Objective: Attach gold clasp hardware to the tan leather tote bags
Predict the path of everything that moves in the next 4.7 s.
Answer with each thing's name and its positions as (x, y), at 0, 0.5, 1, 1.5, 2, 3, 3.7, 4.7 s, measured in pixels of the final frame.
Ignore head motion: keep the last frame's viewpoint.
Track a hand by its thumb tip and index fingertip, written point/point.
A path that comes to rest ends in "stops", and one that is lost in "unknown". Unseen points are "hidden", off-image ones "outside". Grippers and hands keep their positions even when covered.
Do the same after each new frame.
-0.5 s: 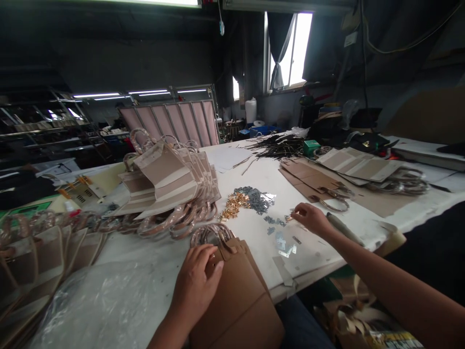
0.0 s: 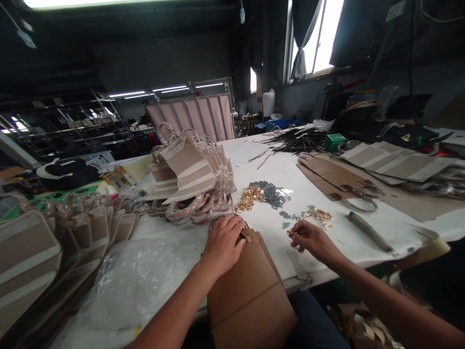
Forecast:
small gold clasp: (290, 233) (258, 250) (246, 249) hidden hidden (265, 241) hidden hidden
tan leather tote bag panel: (246, 286) (247, 289) (249, 292) (253, 293) (252, 292) (256, 298) (258, 303) (256, 297)
left hand: (242, 239)/(246, 227) (248, 240)/(247, 240) (263, 233)/(262, 230) (245, 238)/(243, 229) (252, 251)/(245, 236) (256, 249)/(256, 237) (263, 252)/(264, 248) (262, 256)/(262, 255)
right hand: (289, 236)/(293, 234) (263, 254)/(260, 251) (250, 254)/(244, 251) (261, 236)/(260, 239) (263, 238)/(258, 235) (269, 247)/(263, 246) (275, 247)/(267, 244) (271, 251)/(264, 241)

